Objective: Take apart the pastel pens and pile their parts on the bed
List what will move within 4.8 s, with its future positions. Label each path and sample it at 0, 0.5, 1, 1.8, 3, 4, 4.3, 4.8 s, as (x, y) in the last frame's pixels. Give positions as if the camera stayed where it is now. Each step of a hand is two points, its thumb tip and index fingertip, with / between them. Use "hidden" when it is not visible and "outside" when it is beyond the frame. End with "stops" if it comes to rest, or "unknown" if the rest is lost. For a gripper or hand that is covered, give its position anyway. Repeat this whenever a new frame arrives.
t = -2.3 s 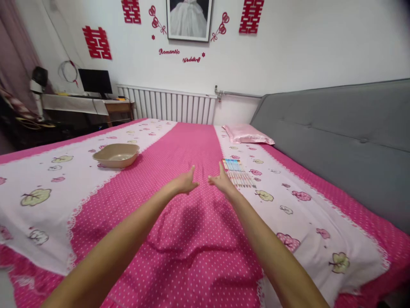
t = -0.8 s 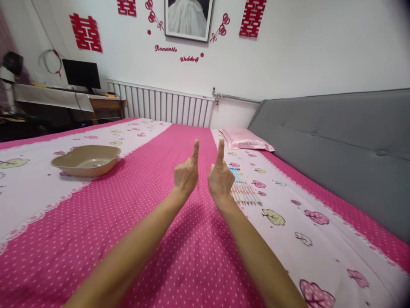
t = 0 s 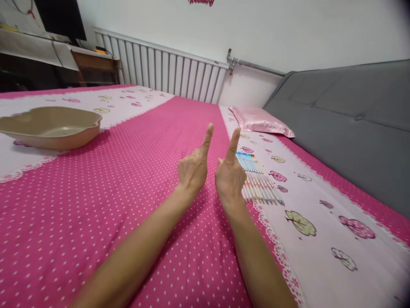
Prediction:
pastel pen (barrel): hidden hidden hidden hidden hidden (198, 188) (188, 167) (184, 165)
left hand: (198, 157)/(202, 131) (194, 163)/(198, 137) (193, 163)/(196, 136) (197, 170)/(193, 147) (192, 175)/(190, 165) (192, 186)/(193, 185) (192, 170)/(190, 159) (190, 166)/(191, 171)
right hand: (224, 159)/(239, 134) (222, 164)/(234, 138) (219, 164)/(231, 139) (234, 176)/(244, 167) (243, 179)/(246, 176) (206, 193)/(208, 195) (197, 183)/(198, 188) (187, 179)/(189, 179)

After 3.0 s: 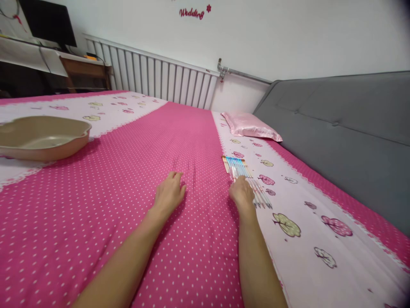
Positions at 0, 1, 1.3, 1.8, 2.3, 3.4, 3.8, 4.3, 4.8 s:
pastel pen (barrel): hidden (190, 195) (179, 176) (175, 174) (175, 175) (168, 173) (167, 173) stops
left hand: (183, 183)/(182, 173) (184, 194)/(185, 193) (183, 179)/(181, 168) (181, 175)/(182, 179) (177, 173)/(179, 177) (169, 171)/(174, 171) (168, 171)/(173, 170) stops
right hand: (234, 185)/(237, 181) (197, 201)/(200, 202) (188, 192)/(189, 197) (178, 188)/(180, 187) (175, 188)/(183, 181) (180, 188)/(182, 184) (182, 180)/(180, 184) (179, 186)/(180, 183) (181, 180)/(175, 190)

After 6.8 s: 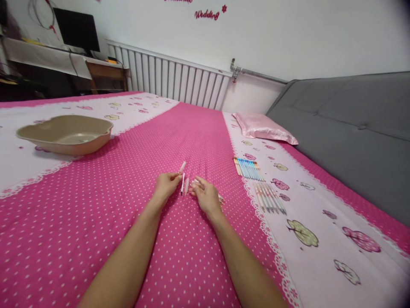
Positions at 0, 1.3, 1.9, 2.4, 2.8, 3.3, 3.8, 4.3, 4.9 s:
pastel pen (barrel): hidden (215, 193) (213, 173) (213, 173) (212, 174) (213, 173) (214, 173) (212, 173) (218, 171)
left hand: (183, 176)/(182, 177) (181, 173)/(178, 176) (205, 184)/(201, 179) (200, 176)/(200, 182) (195, 172)/(194, 186) (196, 173)/(195, 185) (198, 175)/(197, 185) (201, 180)/(197, 178) (191, 169)/(192, 185)
right hand: (195, 185)/(194, 176) (214, 190)/(218, 196) (209, 172)/(209, 173) (210, 171)/(208, 171) (209, 173)/(211, 170) (209, 172)/(211, 169) (209, 172)/(212, 169) (210, 172)/(213, 168) (220, 165)/(219, 168)

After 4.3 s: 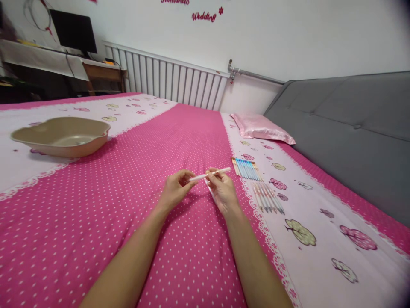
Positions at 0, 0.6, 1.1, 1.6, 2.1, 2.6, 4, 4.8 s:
pastel pen (barrel): (210, 175) (215, 172) (226, 170) (200, 177) (195, 187) (190, 183) hidden hidden
white pen refill: hidden hidden (211, 174) (193, 191) (191, 194) (187, 185) stops
translucent pen grip: hidden (192, 176) (169, 167) (174, 179) hidden hidden hidden hidden
left hand: (199, 181)/(195, 179) (189, 171)/(190, 186) (167, 167)/(167, 178) (179, 176)/(170, 187) (177, 178)/(170, 188) (178, 179)/(171, 189) (196, 179)/(196, 188) (196, 180)/(193, 180)
right hand: (208, 173)/(211, 169) (218, 166)/(217, 169) (222, 165)/(219, 172) (192, 180)/(193, 188) (193, 191)/(200, 196) (189, 197)/(187, 187) (205, 174)/(207, 173) (207, 173)/(210, 170)

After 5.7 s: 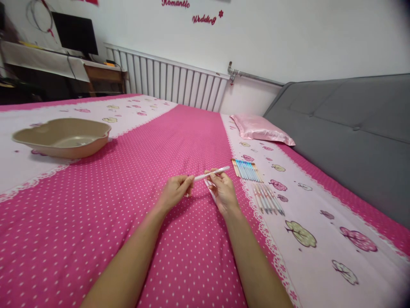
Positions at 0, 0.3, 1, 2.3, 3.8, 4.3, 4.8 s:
pastel pen (barrel): (211, 174) (211, 173) (220, 172) hidden hidden hidden hidden
translucent pen grip: hidden hidden (197, 179) (172, 180) hidden hidden hidden
left hand: (194, 177)/(193, 190) (197, 180)/(195, 182) (194, 175)/(195, 187) (173, 179)/(169, 185) (199, 183)/(198, 189) (198, 183)/(195, 180) (198, 181)/(194, 178)
right hand: (210, 173)/(213, 170) (210, 173)/(212, 170) (220, 166)/(220, 171) unknown

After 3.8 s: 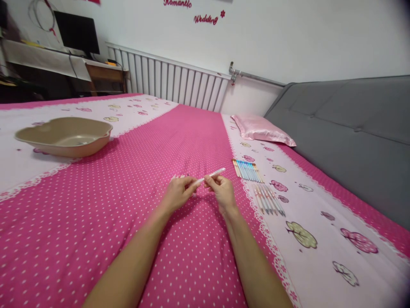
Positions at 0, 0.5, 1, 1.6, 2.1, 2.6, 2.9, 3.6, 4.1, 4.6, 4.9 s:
pastel pen (barrel): (209, 176) (207, 175) (208, 175) (209, 174) (209, 174) (211, 173) (211, 173) (236, 172) (200, 176) (205, 181) (197, 184)
pastel pen: hidden hidden hidden hidden hidden hidden hidden (218, 195) (218, 195) (215, 190) (213, 188)
translucent pen grip: hidden hidden hidden hidden hidden hidden hidden (191, 172) (170, 176) stops
white pen refill: hidden hidden hidden hidden hidden hidden hidden (216, 171) (185, 181) (182, 192) (182, 192)
left hand: (200, 183)/(199, 189) (199, 183)/(196, 180) (199, 181)/(195, 178) (197, 179)/(195, 178) (198, 181)/(195, 176) (197, 178)/(196, 181) (195, 177)/(194, 182) (185, 170)/(186, 179) (169, 176)/(167, 182) (171, 178)/(169, 186) (170, 176)/(166, 175)
right hand: (206, 175)/(206, 179) (207, 175)/(206, 174) (208, 174)/(207, 173) (209, 174)/(209, 171) (209, 173)/(209, 171) (209, 173)/(208, 172) (210, 172)/(210, 171) (234, 165)/(232, 169) (190, 183)/(189, 187) (198, 188)/(206, 196) (215, 191)/(218, 188)

